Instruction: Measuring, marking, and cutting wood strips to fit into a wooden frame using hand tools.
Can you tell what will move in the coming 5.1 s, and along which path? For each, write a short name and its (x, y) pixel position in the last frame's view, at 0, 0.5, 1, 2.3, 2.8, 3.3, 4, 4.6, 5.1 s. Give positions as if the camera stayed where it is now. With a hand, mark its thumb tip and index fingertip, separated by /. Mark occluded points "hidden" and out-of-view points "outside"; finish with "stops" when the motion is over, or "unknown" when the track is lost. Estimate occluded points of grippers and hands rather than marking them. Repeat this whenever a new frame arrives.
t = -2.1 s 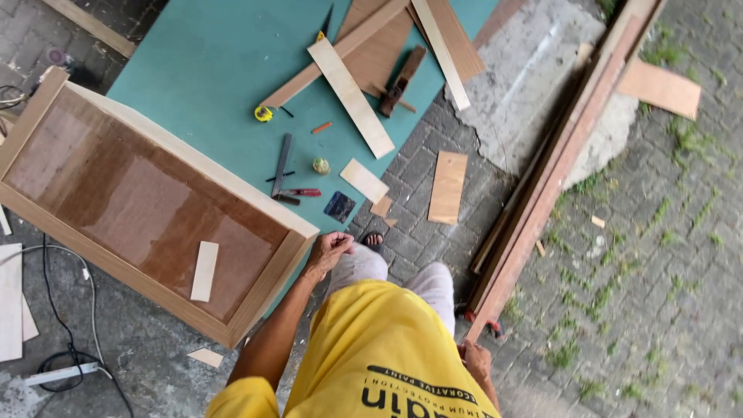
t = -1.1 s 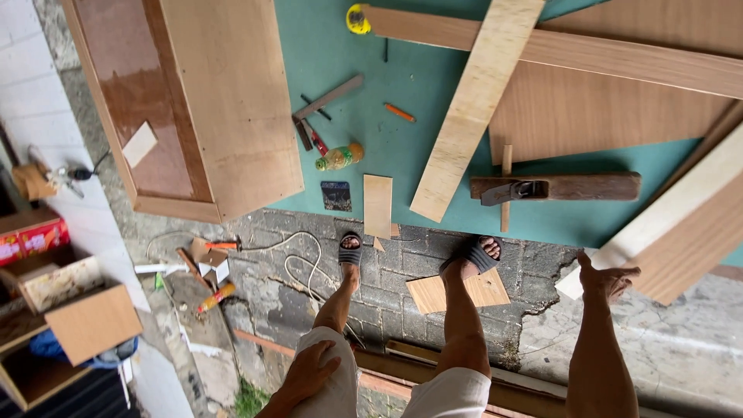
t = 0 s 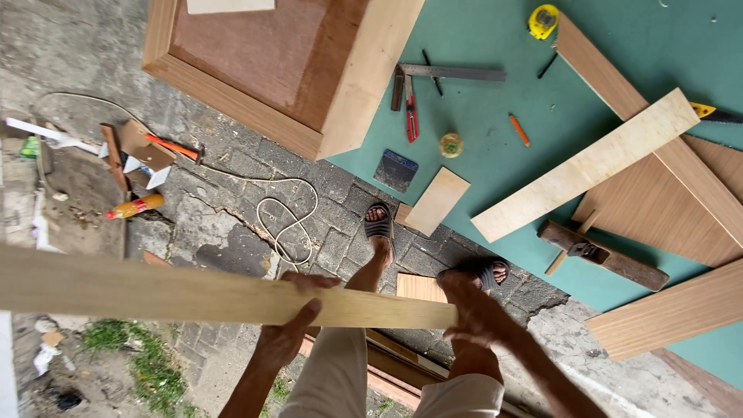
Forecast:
long pale wood veneer strip: (221, 296) (240, 250) (251, 264) outside outside outside outside outside outside
black pen: (432, 72) (432, 72) (443, 68) hidden hidden hidden outside (176, 228) (287, 130)
left hand: (326, 309)/(317, 287) (275, 276)/(270, 272) (296, 278)/(291, 272) outside outside outside outside outside (352, 15)/(348, 44)
right hand: (448, 325)/(442, 279) (448, 69)/(453, 67) (452, 71)/(457, 76) unknown

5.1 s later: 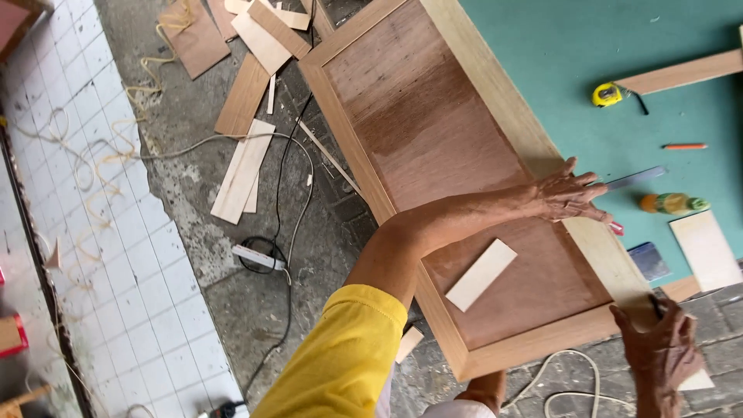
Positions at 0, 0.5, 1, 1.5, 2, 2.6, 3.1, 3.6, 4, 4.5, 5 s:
long pale wood veneer strip: (540, 157) (544, 153) (530, 136) (532, 130) (542, 134) (544, 139) (548, 141) stops
black pen: (656, 305) (651, 313) (644, 304) (645, 299) (647, 297) (669, 352) (642, 327) stops
left hand: (573, 202)/(615, 216) (564, 183)/(598, 201) (562, 185)/(591, 196) (541, 205)/(598, 199) (545, 199)/(588, 186) (545, 199)/(585, 187) (545, 197)/(588, 186) stops
right hand: (612, 312)/(667, 308) (606, 313)/(655, 309) (600, 306)/(652, 307) (605, 301)/(650, 298) (605, 296)/(658, 297) (697, 350)/(656, 325) (630, 305)/(626, 305) stops

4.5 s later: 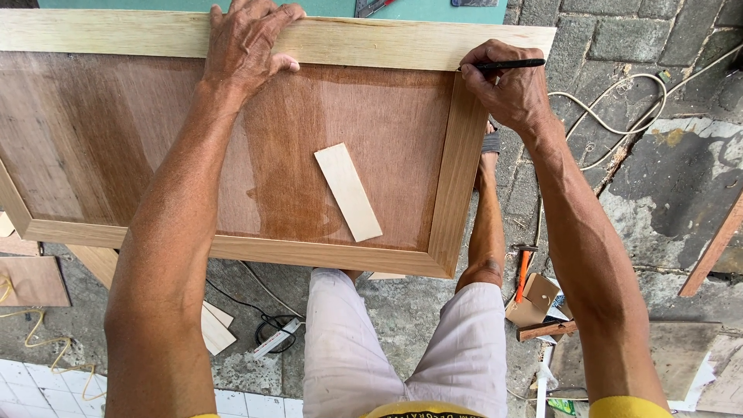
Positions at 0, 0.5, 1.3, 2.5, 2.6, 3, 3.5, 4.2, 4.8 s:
long pale wood veneer strip: (207, 35) (205, 35) (66, 89) (204, 156) (202, 171) (198, 179) (188, 191) (189, 239) (190, 225)
black pen: (504, 65) (505, 64) (446, 173) (367, 166) stops
metal try square: (361, 8) (361, 8) (361, 8) (361, 8) (361, 8) (361, 8) outside (113, 159) (118, 147)
red utility knife: (378, 5) (378, 5) (378, 5) (378, 5) outside (357, 25) outside (137, 152) (141, 132)
left hand: (297, 68)/(297, 17) (297, 68)/(298, 14) (225, 72)/outside (227, 206)/(199, 199) (218, 195)/(197, 199) (209, 188)/(190, 185) (203, 180)/(180, 164) (192, 173)/(179, 166) (206, 166)/(186, 159)
right hand: (468, 67)/(466, 71) (469, 66)/(466, 71) (433, 197)/(440, 179) (404, 1)/outside outside (379, 31)/(382, 18) outside (216, 149)/(212, 133) (206, 140)/(212, 126)

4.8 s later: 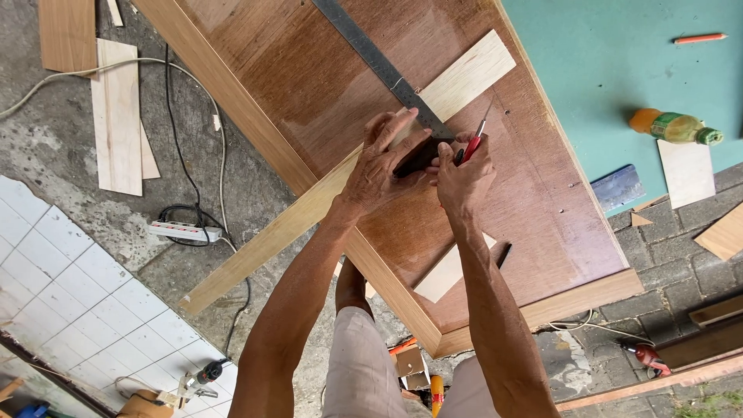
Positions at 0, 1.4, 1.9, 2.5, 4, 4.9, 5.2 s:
red utility knife: (474, 144) (480, 133) (486, 135) (456, 124) (475, 145) (457, 121) (467, 138)
left hand: (413, 153)/(409, 133) (427, 165)/(428, 133) (432, 166)/(438, 131) (423, 159)/(435, 127) (423, 159)/(435, 122) stops
right hand: (441, 140)/(455, 137) (452, 131)/(456, 131) (465, 138)/(477, 132) (444, 140)/(469, 125) (467, 158)/(484, 159) (454, 143)/(473, 139) (468, 160)/(484, 157)

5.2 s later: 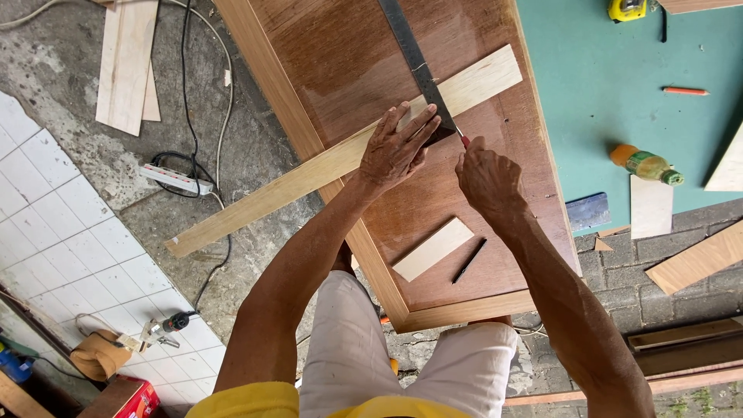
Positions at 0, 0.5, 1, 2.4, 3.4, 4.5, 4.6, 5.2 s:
long pale wood veneer strip: (346, 154) (348, 151) (346, 153) (306, 178) (300, 179) (267, 184) (263, 191) (299, 246)
metal try square: (419, 67) (419, 68) (419, 70) (418, 63) (413, 65) (408, 60) (406, 59) (437, 94)
red utility knife: (464, 140) (467, 141) (454, 119) (536, 57) (471, 110) (457, 106) (455, 104) (481, 150)
left hand: (423, 151)/(440, 119) (421, 149)/(439, 119) (420, 151)/(438, 119) (421, 144)/(436, 119) (401, 146)/(415, 128) (337, 170)/(350, 125) (336, 171)/(348, 127) (351, 232)/(369, 191)
right hand: (461, 160)/(476, 160) (460, 155)/(471, 160) (447, 131)/(465, 125) (502, 80)/(535, 72) (446, 128)/(465, 114) (425, 110)/(452, 109) (421, 114)/(448, 108) (464, 175)/(475, 163)

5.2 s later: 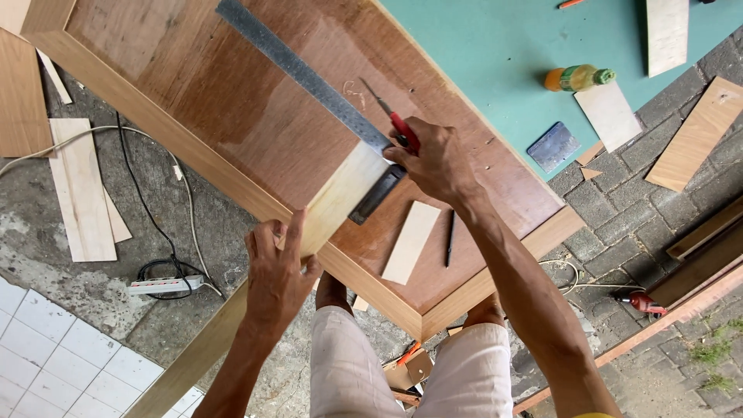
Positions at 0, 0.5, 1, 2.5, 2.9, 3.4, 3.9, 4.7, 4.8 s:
long pale wood veneer strip: (255, 290) (401, 210) (385, 188) (326, 288) (288, 322) (245, 349) (232, 361) (217, 374) (214, 378)
metal try square: (319, 88) (574, 16) outside (497, 90) stops
red utility knife: (398, 124) (637, 20) (531, 35) (491, 89) (491, 89) (491, 89) hidden hidden hidden
left hand: (308, 256)/(302, 207) (418, 177)/(457, 122) (441, 133)/(450, 84) (389, 232)/(385, 181) (362, 256)/(360, 207) (312, 278)/(289, 240) (301, 285)/(276, 246) (291, 293)/(274, 251) (292, 293)/(276, 251)
right hand: (387, 152)/(391, 137) (575, 48)/(603, 38) (512, 58)/(531, 35) (458, 149)/(451, 147) (401, 190)/(409, 188) (347, 216)/(354, 215) (327, 236)/(316, 236) (312, 243)/(304, 246) (312, 244)/(305, 249)

